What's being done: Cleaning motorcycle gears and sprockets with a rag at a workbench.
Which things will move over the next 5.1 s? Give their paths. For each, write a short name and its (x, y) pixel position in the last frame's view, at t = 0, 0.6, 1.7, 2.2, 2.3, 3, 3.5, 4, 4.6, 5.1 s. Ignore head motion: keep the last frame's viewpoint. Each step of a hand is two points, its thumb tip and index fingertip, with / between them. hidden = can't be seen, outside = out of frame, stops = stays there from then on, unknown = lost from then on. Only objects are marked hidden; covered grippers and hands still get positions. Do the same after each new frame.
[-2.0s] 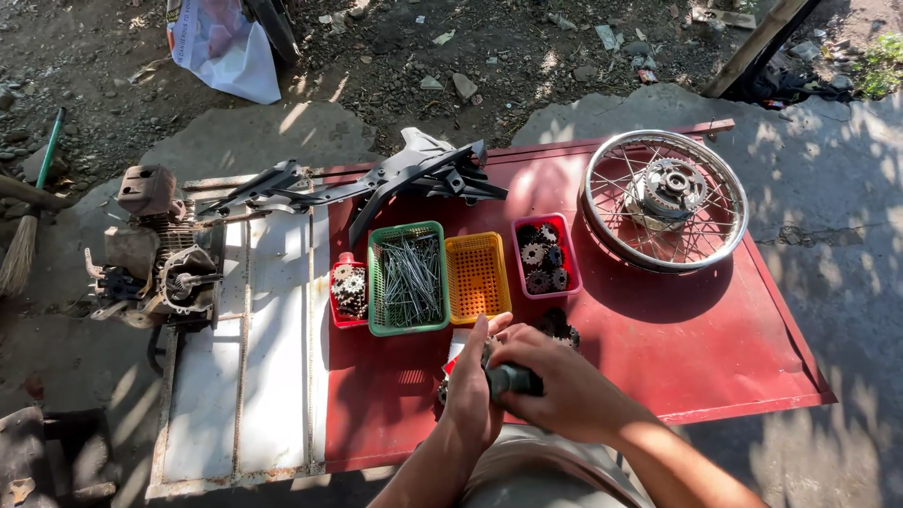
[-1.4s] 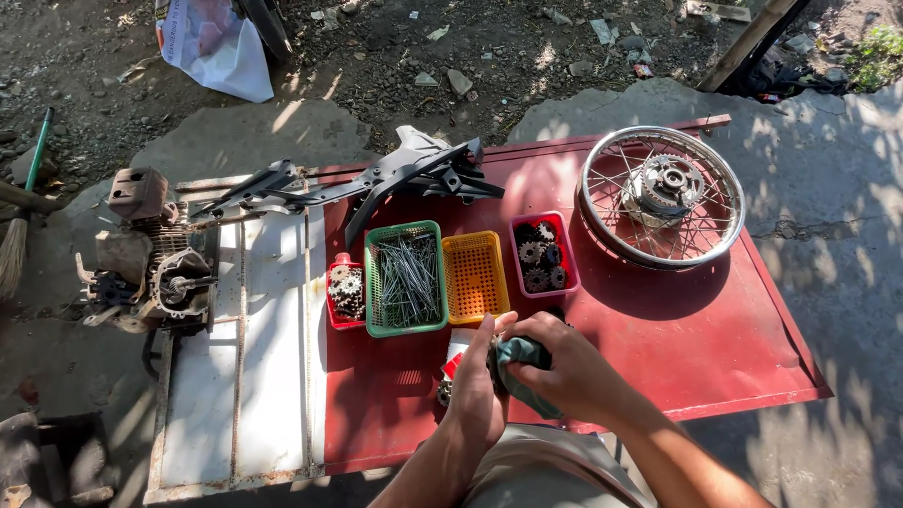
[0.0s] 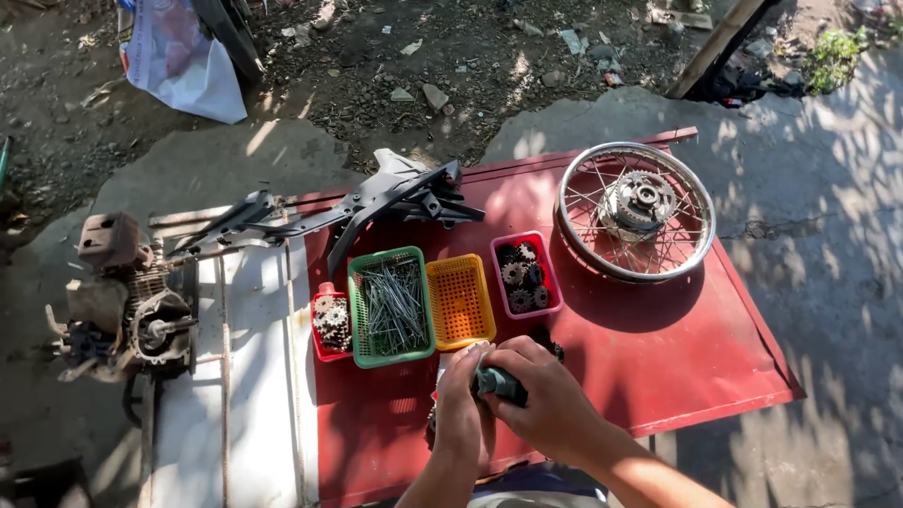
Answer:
teal green rag: (499, 382) (496, 371) (521, 364) (510, 366) (512, 376) (524, 369) (519, 383) (533, 390) (554, 397) (513, 397)
small metal sprocket: (477, 381) (470, 378) (497, 385) (492, 375) (493, 370) (503, 381) (503, 369) (515, 368) (533, 373) (494, 389)
left hand: (473, 353)/(491, 345) (461, 351)/(479, 339) (481, 358)/(501, 340) (479, 354)/(501, 335) (477, 356)/(501, 339) (483, 358)/(506, 341) (488, 358)/(511, 339) (499, 366)/(522, 347) (520, 370)/(539, 348) (487, 379)/(506, 360)
right hand: (495, 400)/(483, 360) (487, 390)/(482, 353) (516, 388)/(503, 351) (509, 386)/(499, 355) (512, 391)/(500, 361) (520, 388)/(507, 357) (520, 401)/(504, 367) (531, 408)/(518, 376) (554, 414)/(537, 379) (515, 420)/(503, 389)

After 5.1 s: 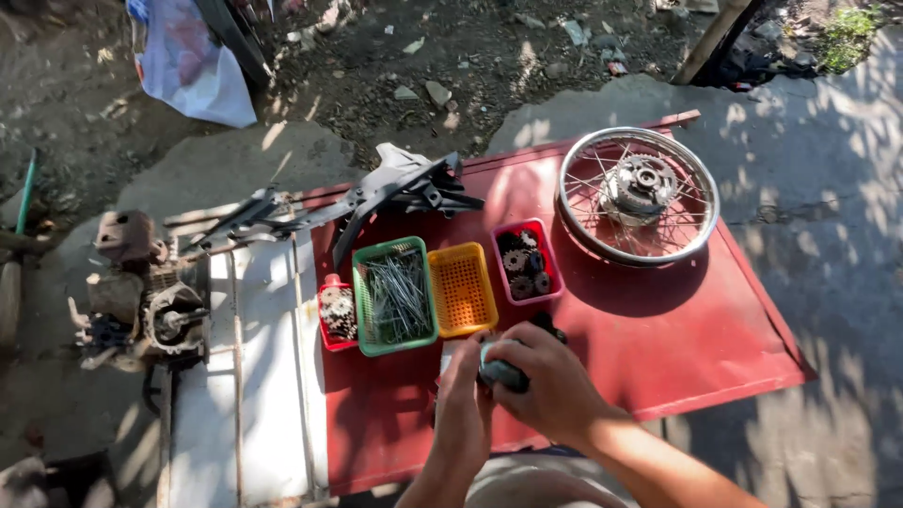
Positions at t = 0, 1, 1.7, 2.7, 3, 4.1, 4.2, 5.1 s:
teal green rag: (501, 368) (504, 361) (525, 384) (523, 372) (519, 361) (506, 393) (512, 378) (522, 364)
small metal sprocket: (485, 364) (488, 380) (510, 398) (504, 391) (500, 387) (495, 371) (495, 370) (503, 386)
left hand: (476, 353)/(497, 337) (475, 360)/(498, 346) (498, 361)/(519, 348) (495, 362)/(518, 348) (486, 364)/(508, 346) (484, 355)/(506, 341) (480, 356)/(502, 342) (488, 356)/(513, 341)
right hand: (504, 391)/(490, 360) (499, 381)/(493, 348) (520, 398)/(507, 367) (520, 384)/(508, 354) (515, 378)/(502, 351) (507, 405)/(490, 371) (512, 396)/(497, 367) (519, 379)/(507, 350)

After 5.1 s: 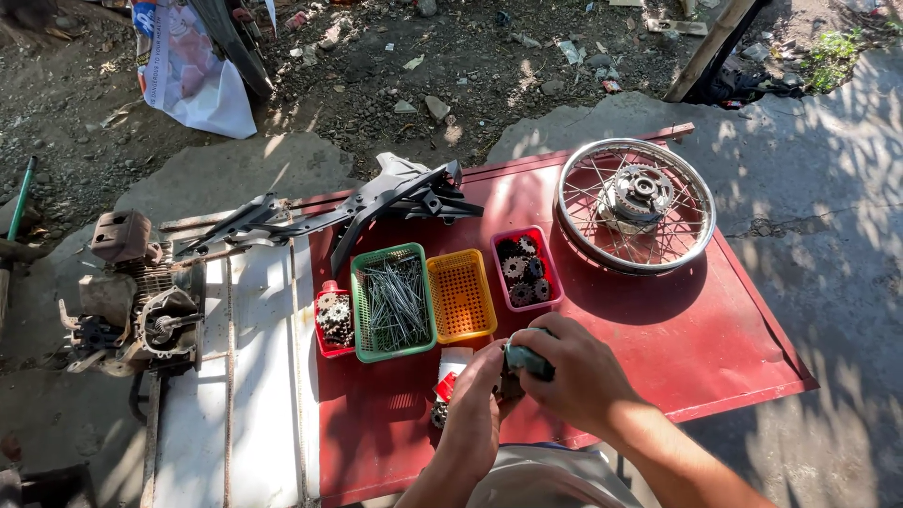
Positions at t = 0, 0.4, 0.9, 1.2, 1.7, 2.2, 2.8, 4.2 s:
teal green rag: (528, 361) (532, 355) (525, 366) (530, 355) (523, 356) (540, 367) (525, 397) (542, 390)
small metal sprocket: (508, 384) (512, 383) (508, 388) (508, 378) (505, 380) (485, 361) (486, 383) (479, 382)
left hand: (493, 352)/(517, 338) (497, 353)/(520, 342) (498, 353)/(523, 342) (489, 350)/(514, 336) (486, 350)/(511, 336) (458, 347)/(474, 329) (468, 348)/(482, 340) (470, 355)/(475, 349)
right hand: (525, 377)/(512, 346) (529, 375)/(516, 343) (524, 379)/(509, 348) (529, 373)/(514, 343) (522, 372)/(510, 342) (530, 385)/(522, 353) (528, 419)/(508, 388) (548, 406)/(524, 369)

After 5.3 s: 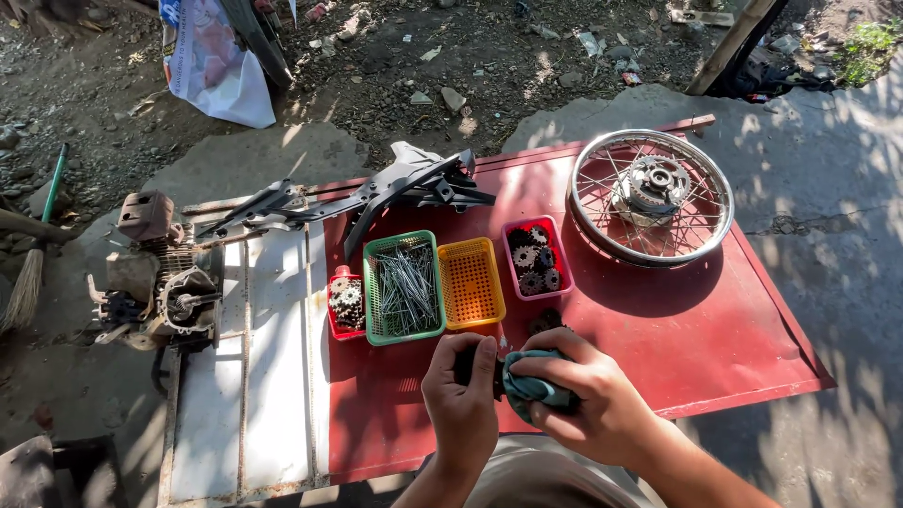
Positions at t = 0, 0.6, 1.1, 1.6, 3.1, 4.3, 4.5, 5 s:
teal green rag: (535, 384) (540, 385) (538, 379) (543, 391) (491, 373) (502, 337) (512, 356) (525, 381)
small metal sprocket: (480, 371) (485, 378) (491, 372) (494, 376) (477, 350) (479, 368) (481, 378) (493, 379)
left hand: (491, 347)/(493, 349) (499, 355)/(497, 358) (509, 353)/(505, 355) (513, 361)/(513, 366) (453, 336)/(499, 321) (529, 364)/(487, 313) (538, 384)/(495, 321) (492, 357)/(509, 327)
right hand: (537, 415)/(515, 372) (539, 390)/(519, 370) (537, 404)/(517, 369) (545, 405)/(524, 384) (500, 409)/(471, 376) (564, 367)/(550, 305) (526, 383)/(508, 315) (496, 421)/(513, 354)

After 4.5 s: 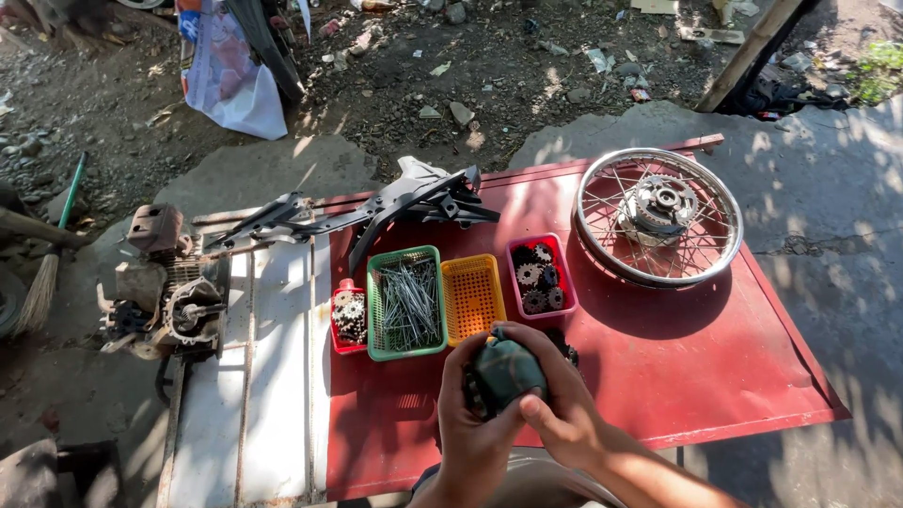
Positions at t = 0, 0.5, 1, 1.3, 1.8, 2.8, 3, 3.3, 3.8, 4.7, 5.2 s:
teal green rag: (506, 373) (520, 398) (563, 351) (514, 370) (484, 353) (507, 375) (543, 367) (539, 366) (536, 372) (517, 371) (561, 375)
small metal sprocket: (476, 394) (491, 393) (502, 392) (479, 372) (467, 371) (479, 365) (485, 358) (498, 355) (510, 370) (501, 386) (525, 367)
left hand: (532, 401)/(491, 337) (489, 372)/(507, 341) (474, 354)/(508, 346) (449, 338)/(496, 327) (456, 333)/(499, 325) (454, 327)/(486, 307) (448, 322)/(482, 302) (474, 327)/(493, 314) (501, 339)/(534, 328) (490, 343)/(524, 336) (502, 351)/(530, 355)
right hand: (519, 401)/(503, 331) (490, 438)/(508, 370) (540, 374)/(550, 330) (509, 359)/(504, 351) (490, 340)/(491, 342) (503, 372)/(510, 364) (537, 331)/(527, 343) (544, 329)/(527, 343) (541, 340)/(519, 339) (507, 366)/(506, 350) (560, 343)/(553, 354)

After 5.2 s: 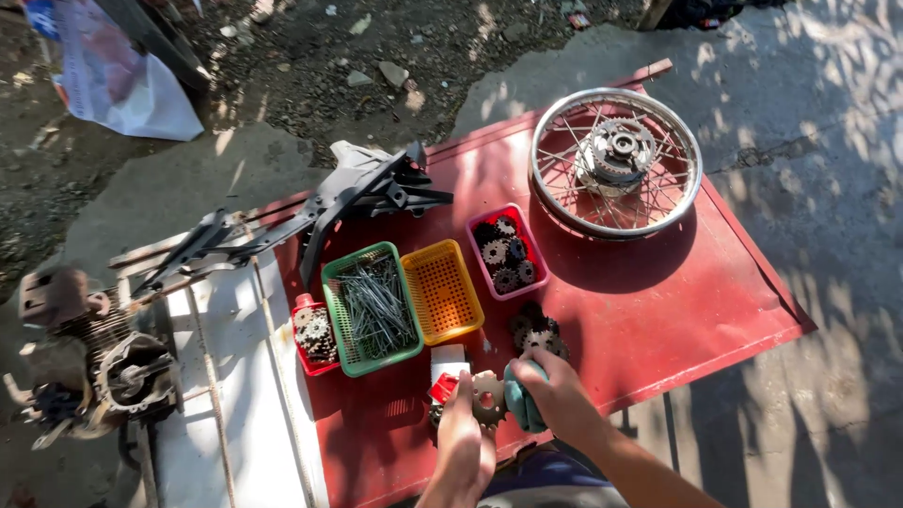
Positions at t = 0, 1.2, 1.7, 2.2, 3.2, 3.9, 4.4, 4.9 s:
teal green rag: (525, 395) (500, 255) (528, 304) (538, 373) (440, 361) (409, 387) (399, 415) (422, 373)
small metal sprocket: (485, 399) (484, 253) (475, 242) stops
small metal sprocket: (538, 344) (538, 344) (538, 344) (526, 348) (431, 384) (369, 433) (366, 410) (373, 423)
left hand: (463, 376)/(493, 372) (484, 271)/(477, 259) (502, 316)/(497, 307) (523, 357)/(508, 361) (423, 344)/(448, 341) (366, 378)/(394, 359) (346, 375)/(394, 359) (343, 378)/(404, 354)
right hand: (520, 362)/(515, 372) (509, 233)/(501, 250) (537, 281)/(521, 292) (550, 352)/(535, 356) (436, 379)/(433, 347) (404, 422)/(385, 384) (399, 429)/(382, 394) (413, 407)/(398, 367)

